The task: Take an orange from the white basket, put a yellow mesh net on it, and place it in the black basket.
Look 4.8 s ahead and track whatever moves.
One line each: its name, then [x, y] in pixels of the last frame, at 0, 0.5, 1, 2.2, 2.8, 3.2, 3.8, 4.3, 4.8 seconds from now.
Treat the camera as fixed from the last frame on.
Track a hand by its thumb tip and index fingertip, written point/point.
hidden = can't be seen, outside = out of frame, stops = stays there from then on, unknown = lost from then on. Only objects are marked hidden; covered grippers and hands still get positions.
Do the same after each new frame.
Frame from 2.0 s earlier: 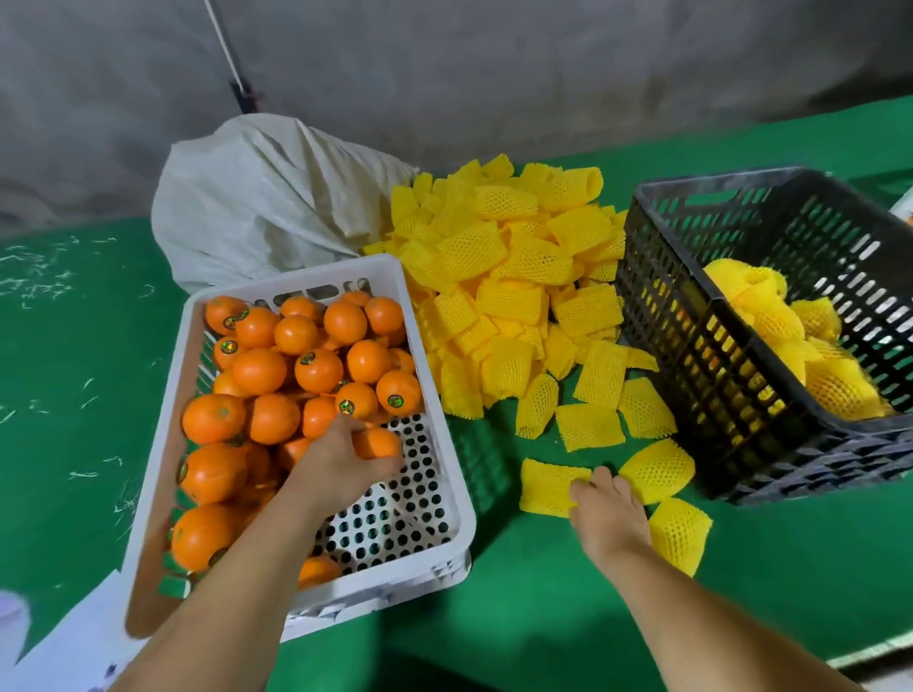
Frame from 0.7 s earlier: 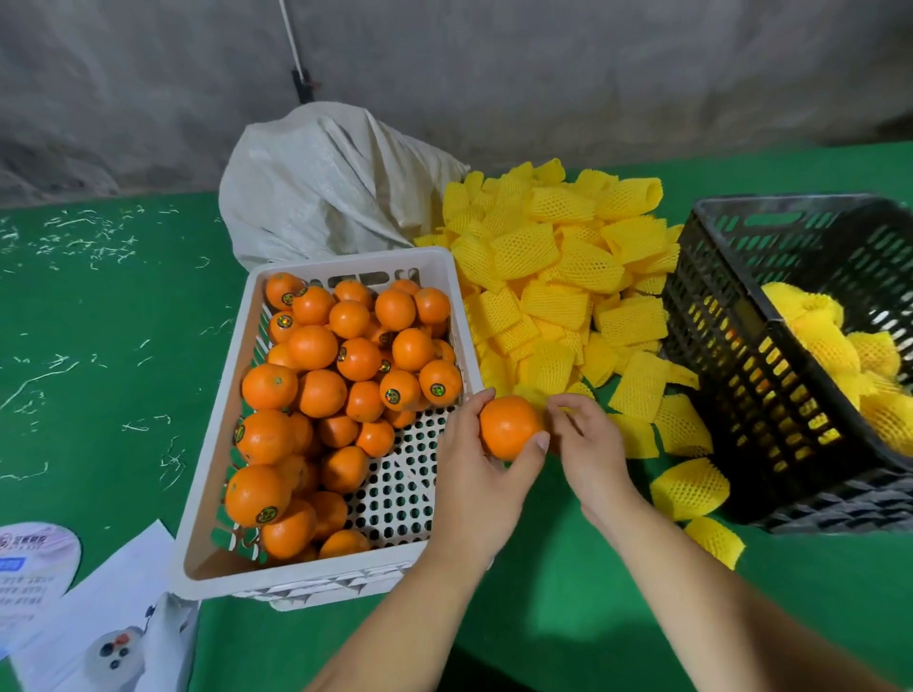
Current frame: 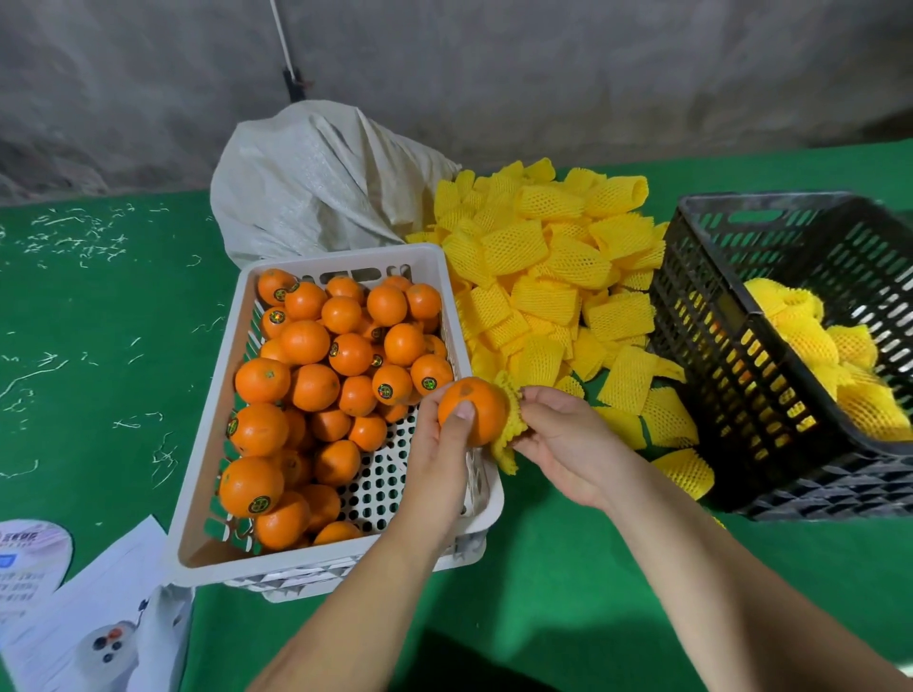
orange: [472, 411] [508, 428] [465, 416] [468, 404] [481, 388] [509, 398] [545, 381] hidden hidden
yellow mesh net: [506, 421] [499, 371] [493, 373] [475, 364] [493, 384] [506, 397] [525, 376] [700, 361] [872, 345]
left hand: [472, 401]/[469, 379] [517, 428]/[514, 386] [483, 409]/[438, 390] [482, 403]/[468, 378] [484, 403]/[458, 380] [463, 405]/[462, 392] [478, 403]/[471, 380] [483, 405]/[493, 395] [474, 388]/[477, 369]
right hand: [503, 403]/[492, 395] [522, 396]/[510, 387] [498, 419]/[499, 410] [500, 384]/[500, 372] [477, 395]/[528, 351] [483, 407]/[526, 363] [512, 386]/[532, 329] [823, 332]/[880, 283] [749, 343]/[795, 282]

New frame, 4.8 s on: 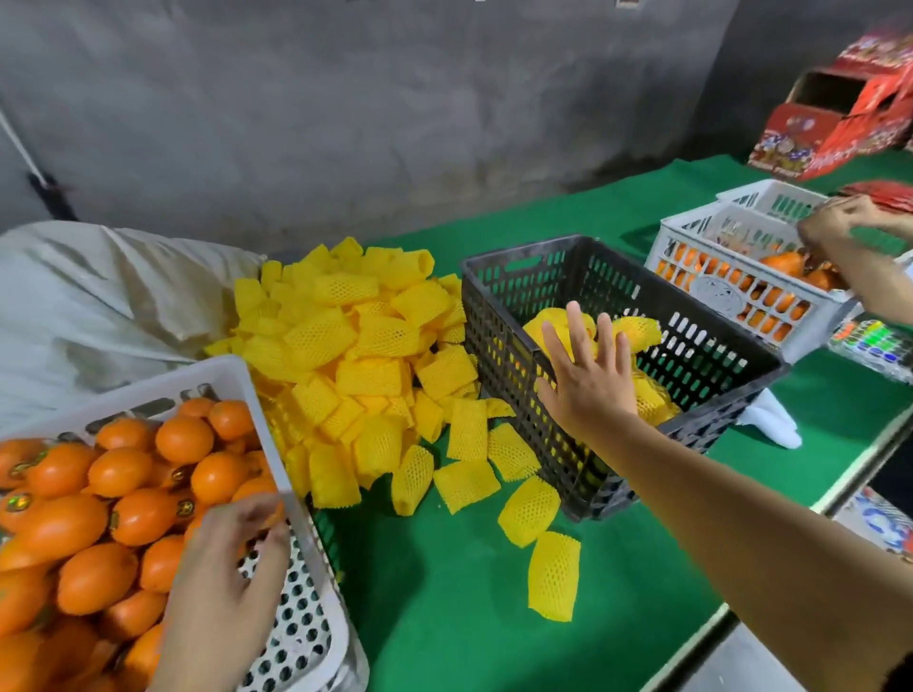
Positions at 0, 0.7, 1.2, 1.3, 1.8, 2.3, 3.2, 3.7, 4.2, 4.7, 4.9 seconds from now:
orange: [215, 539] [223, 544] [190, 540] [186, 530] [318, 546] [283, 555] [263, 547] [275, 556] [250, 547] [293, 516] [309, 504]
yellow mesh net: [412, 478] [396, 481] [339, 475] [339, 493] [302, 499] [292, 518] [255, 519] [249, 501] [232, 541] [273, 510] [288, 514]
left hand: [285, 517]/[284, 495] [244, 586]/[195, 524] [226, 525]/[194, 516] [197, 518]/[193, 497] [336, 562]/[317, 512] [318, 546]/[277, 526] [279, 532]/[257, 499] [275, 523]/[259, 490] [239, 533]/[268, 515] [260, 532]/[265, 542] [252, 534]/[266, 538]
right hand: [538, 377]/[552, 321] [412, 524]/[403, 505] [378, 447]/[387, 478] [383, 476]/[384, 479] [344, 495]/[328, 491] [313, 503]/[359, 516] [313, 549]/[293, 525] [303, 527]/[288, 512] [285, 592]/[274, 573] [284, 551]/[315, 471] [289, 531]/[326, 461]

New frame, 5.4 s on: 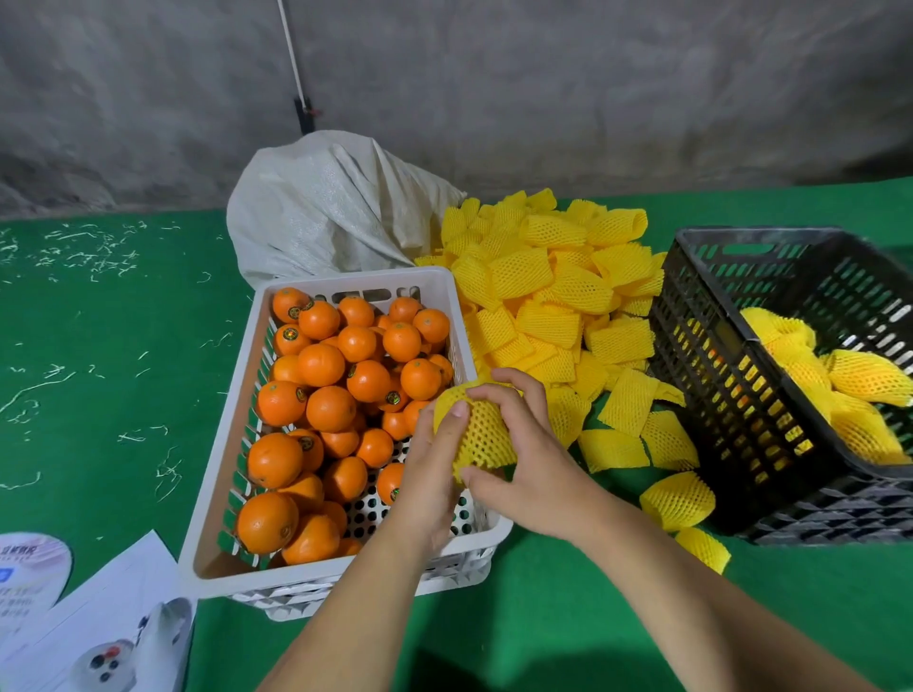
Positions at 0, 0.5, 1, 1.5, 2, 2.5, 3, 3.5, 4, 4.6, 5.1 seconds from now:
orange: [478, 428] [461, 419] [757, 316] hidden hidden hidden hidden hidden hidden hidden hidden
yellow mesh net: [478, 425] [461, 414] [753, 309] [814, 348] [878, 388] hidden hidden hidden hidden hidden hidden
orange: [368, 381] [368, 381] [368, 381] [368, 381] [377, 402] [462, 437] [477, 429] [471, 433] [470, 444] [428, 438] [403, 439]
yellow mesh net: [566, 414] [566, 414] [566, 414] [566, 414] [566, 414] [566, 414] [549, 422] [498, 385] [476, 384] [445, 388] [406, 393]
left hand: [463, 398]/[467, 387] [438, 399]/[453, 385] [471, 426]/[462, 415] [393, 458]/[387, 400] [373, 435]/[368, 389] [500, 455]/[448, 423] [509, 444]/[458, 410] [494, 442]/[456, 396] [481, 456]/[464, 411] [464, 435]/[424, 396] [428, 433]/[393, 418]
right hand: [466, 470]/[469, 395] [446, 426]/[459, 374] [739, 342]/[746, 294] [746, 375]/[792, 313] [571, 446]/[560, 411] [555, 444]/[574, 395] [562, 420]/[562, 413] [490, 407]/[496, 401] [466, 401]/[489, 408] [443, 410]/[441, 397] [447, 448]/[439, 409]

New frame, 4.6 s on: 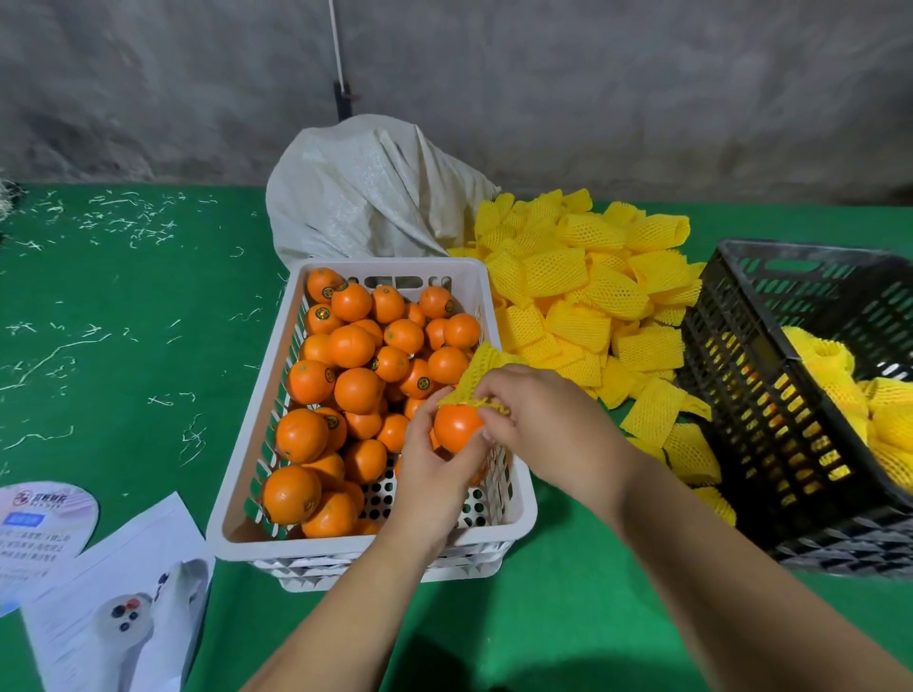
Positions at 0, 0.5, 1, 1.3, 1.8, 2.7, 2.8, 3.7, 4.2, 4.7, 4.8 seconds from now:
orange: [459, 427] [433, 425] [468, 413] [465, 415] [486, 396] [491, 401] [490, 400] [500, 399] [813, 329] hidden hidden
yellow mesh net: [482, 378] [442, 382] [467, 373] [487, 393] [486, 393] [487, 397] [484, 395] [494, 393] [796, 320] outside outside
left hand: [497, 427]/[456, 385] [458, 422]/[423, 404] [482, 416]/[456, 386] [486, 413]/[459, 391] [453, 411]/[458, 389] [457, 409]/[458, 392] [450, 412]/[464, 400] [516, 441]/[470, 369] [541, 458]/[517, 401] [531, 444]/[515, 405] [517, 435]/[513, 411]
right hand: [477, 401]/[474, 388] [477, 439]/[472, 399] [512, 395]/[507, 385] [526, 427]/[525, 422] [480, 422]/[496, 360] [491, 412]/[499, 361] [487, 411]/[501, 364] [479, 393]/[498, 366] [766, 337]/[847, 310] [813, 375]/[896, 345] [813, 376]/[881, 343]

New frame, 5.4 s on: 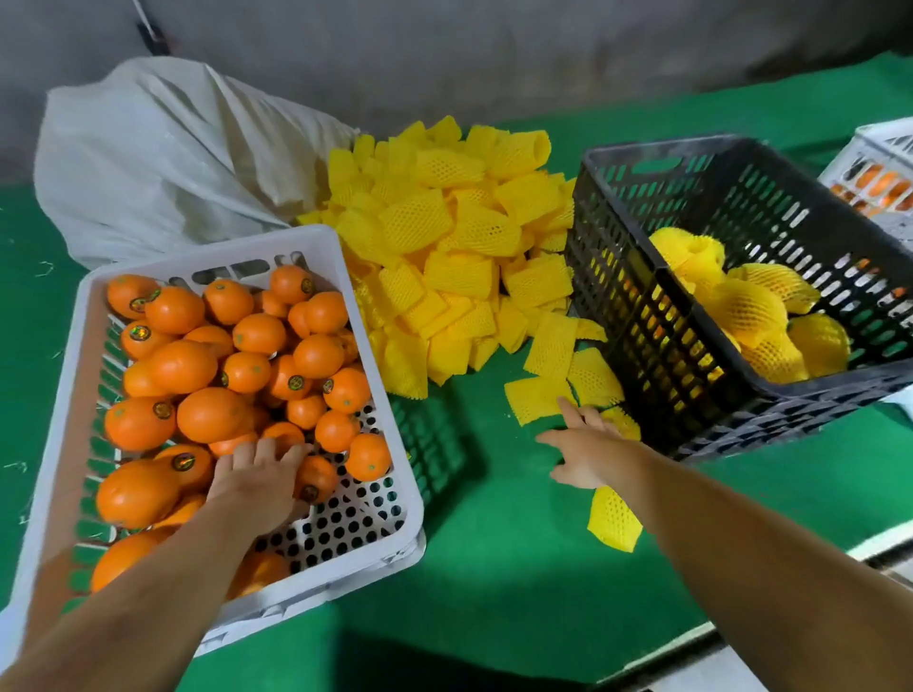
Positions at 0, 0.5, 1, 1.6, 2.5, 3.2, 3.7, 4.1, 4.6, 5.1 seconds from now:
orange: [314, 479] [317, 454] [335, 440] [340, 468] [373, 472] [334, 449] [319, 449] [363, 439] [390, 462] [620, 284]
yellow mesh net: [538, 398] [538, 398] [484, 410] [352, 406] [385, 372] [356, 395] [340, 420] [360, 424] [395, 443] [611, 278]
left hand: [309, 494]/[307, 434] [330, 484]/[308, 434] [373, 457]/[320, 426] [345, 473]/[338, 436] [389, 482]/[366, 420] [371, 445]/[302, 422] [332, 443]/[326, 421] [330, 451]/[333, 435] [389, 449]/[360, 421] [394, 460]/[390, 425]
right hand: [554, 464]/[538, 431] [515, 442]/[519, 418] [491, 402]/[488, 416] [381, 435]/[380, 411] [391, 398]/[406, 386] [391, 428]/[390, 420] [337, 488]/[347, 448] [360, 460]/[388, 395] [404, 422]/[405, 377] [578, 294]/[611, 258]

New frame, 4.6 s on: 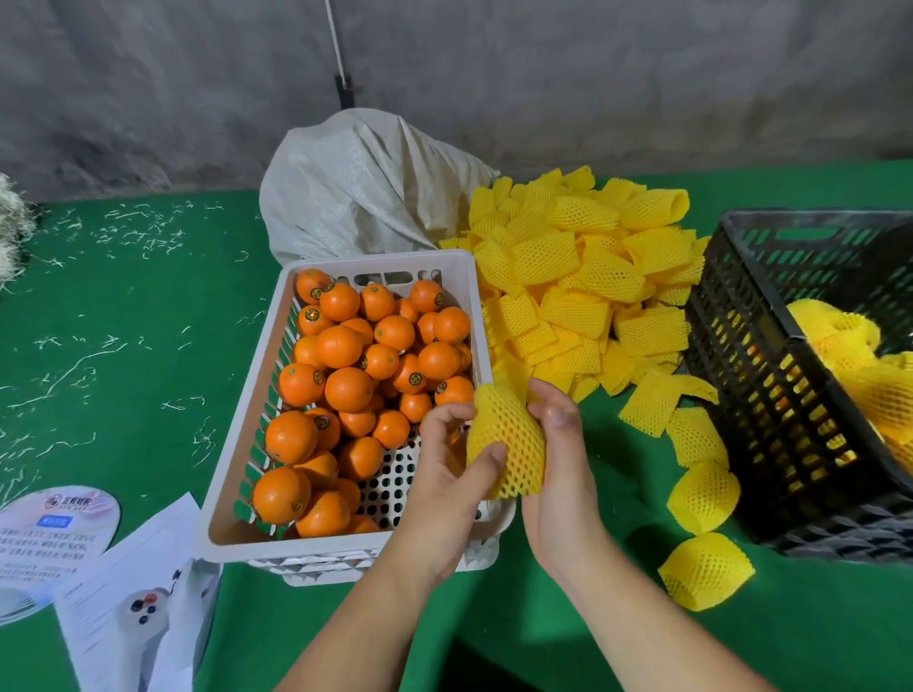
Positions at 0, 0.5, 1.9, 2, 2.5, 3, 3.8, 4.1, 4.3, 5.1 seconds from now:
orange: [505, 451] [741, 343] hidden hidden hidden hidden hidden hidden hidden hidden
yellow mesh net: [505, 441] [736, 336] hidden hidden hidden hidden hidden hidden hidden hidden
orange: [349, 390] [349, 390] [361, 405] [375, 395] [454, 412] [488, 434] [476, 436] [454, 429] [437, 433] [440, 412]
yellow mesh net: hidden hidden [557, 374] [557, 374] [552, 374] [510, 411] [497, 383] [470, 370] [457, 384] [451, 360]
left hand: [503, 442]/[479, 416] [493, 460]/[497, 428] [378, 432]/[346, 394] [394, 408]/[366, 387] [463, 423]/[430, 396] [491, 455]/[479, 400] [497, 448]/[475, 404] [488, 437]/[426, 400] [474, 436]/[439, 393] [457, 417]/[434, 389]
right hand: [523, 420]/[523, 387] [696, 346]/[737, 317] [542, 417]/[543, 396] [552, 424]/[540, 405] [553, 378]/[563, 364] [506, 401]/[505, 389] [501, 409]/[499, 405] [488, 410]/[487, 404] [468, 432]/[473, 423] [486, 389]/[482, 380]

